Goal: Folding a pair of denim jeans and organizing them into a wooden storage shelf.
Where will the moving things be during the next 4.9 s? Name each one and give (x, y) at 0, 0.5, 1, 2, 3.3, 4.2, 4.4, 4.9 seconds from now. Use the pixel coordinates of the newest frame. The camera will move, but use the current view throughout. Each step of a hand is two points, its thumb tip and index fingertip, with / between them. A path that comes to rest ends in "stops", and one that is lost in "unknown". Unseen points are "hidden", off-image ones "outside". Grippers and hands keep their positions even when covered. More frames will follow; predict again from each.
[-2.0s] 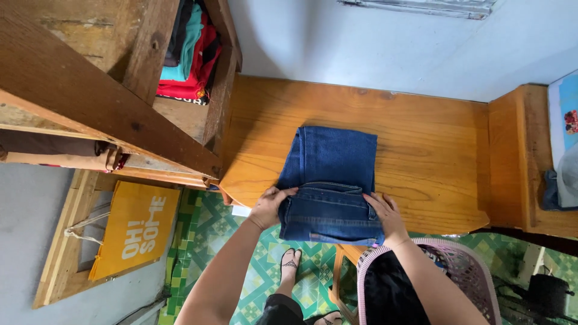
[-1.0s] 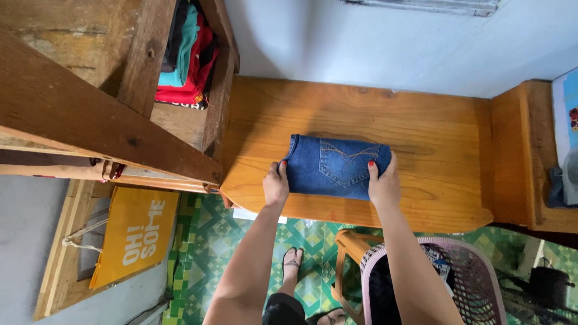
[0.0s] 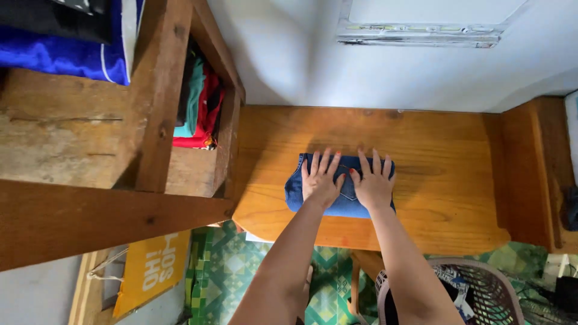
blue denim jeans: (341, 186) (342, 188) (345, 191) (332, 240) outside outside outside (153, 286)
left hand: (344, 175)/(339, 152) (337, 175)/(322, 155) (336, 175)/(321, 151) (314, 223)/(291, 215) outside outside outside/(135, 318) (147, 283)/(136, 271)
right hand: (352, 167)/(361, 150) (366, 159)/(379, 162) (364, 175)/(399, 162) (348, 232)/(378, 236) outside/(321, 307) (225, 324)/(229, 306) outside/(213, 298) (214, 266)/(218, 253)

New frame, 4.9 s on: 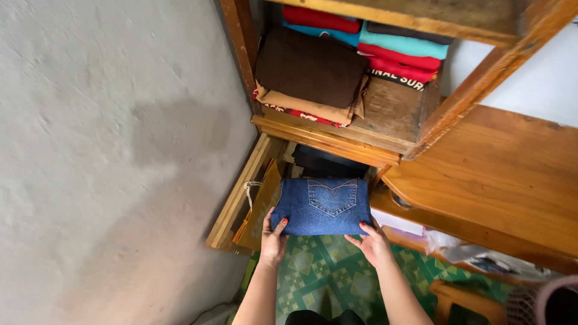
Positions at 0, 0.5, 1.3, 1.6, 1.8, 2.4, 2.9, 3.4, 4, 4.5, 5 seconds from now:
blue denim jeans: (322, 207) (322, 191) (334, 162) (339, 158) (342, 157) (338, 159) (338, 159) (338, 159) hidden hidden hidden
left hand: (287, 217)/(274, 205) (286, 198)/(272, 187) (306, 136)/(292, 128) (312, 127)/(293, 120) (315, 130)/(298, 128) (299, 147)/(293, 143) (286, 183)/(294, 178) (280, 200)/(292, 191) (285, 226)/(306, 217) (299, 210)/(320, 202) (397, 238)/(411, 231)
right hand: (358, 221)/(363, 209) (355, 204)/(361, 191) (366, 154)/(375, 152) (370, 149)/(377, 148) (370, 148)/(378, 147) (366, 162)/(373, 160) (343, 184)/(346, 179) (351, 203)/(351, 195) (385, 234)/(383, 219) (425, 245)/(423, 228) (541, 301)/(535, 281)

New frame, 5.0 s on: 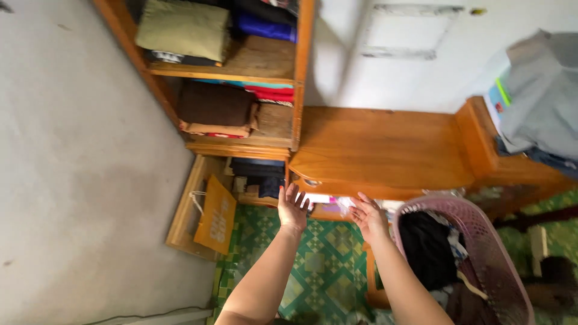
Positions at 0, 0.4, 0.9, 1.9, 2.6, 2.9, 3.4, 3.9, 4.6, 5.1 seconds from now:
black garment: (427, 248) (427, 248) (427, 248) (414, 248) (435, 224) (449, 203) (408, 166) (360, 134) (352, 137) (364, 122)
left hand: (281, 187)/(293, 183) (342, 198)/(351, 195) (383, 221)/(389, 221) (398, 240)/(399, 243) (417, 214)/(410, 214) (434, 198)/(429, 195) (379, 144)/(379, 142) (345, 142)/(343, 136) (369, 149)/(366, 146) (376, 128)/(374, 123)
right hand: (362, 201)/(360, 193) (412, 230)/(413, 225) (443, 260)/(440, 254) (395, 266)/(397, 266) (428, 230)/(426, 230) (477, 229)/(456, 229) (450, 177)/(449, 176) (370, 173)/(367, 166) (382, 153)/(390, 163) (369, 152)/(372, 145)

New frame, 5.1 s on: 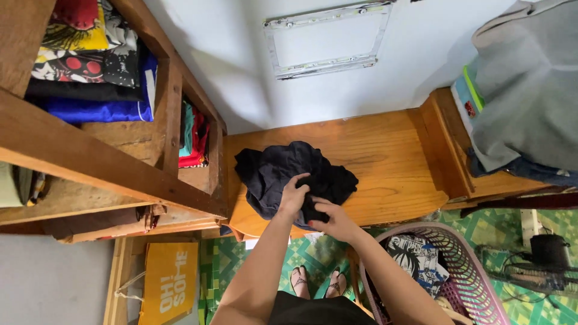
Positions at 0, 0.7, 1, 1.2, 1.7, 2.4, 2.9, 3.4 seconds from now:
black garment: (294, 181) (298, 188) (298, 191) (299, 191) (306, 185) (307, 185) (303, 192) (308, 197)
left hand: (310, 187)/(309, 174) (309, 210)/(296, 186) (302, 188)/(308, 172) (303, 192)/(307, 185) (252, 161)/(252, 155) (244, 171)/(255, 162) (241, 181)/(257, 172) (234, 176)/(249, 168)
right hand: (305, 224)/(307, 212) (334, 187)/(326, 177) (333, 181)/(327, 166) (344, 175)/(337, 160) (382, 162)/(382, 156) (389, 169)/(386, 158) (401, 177)/(391, 166) (399, 173)/(390, 164)

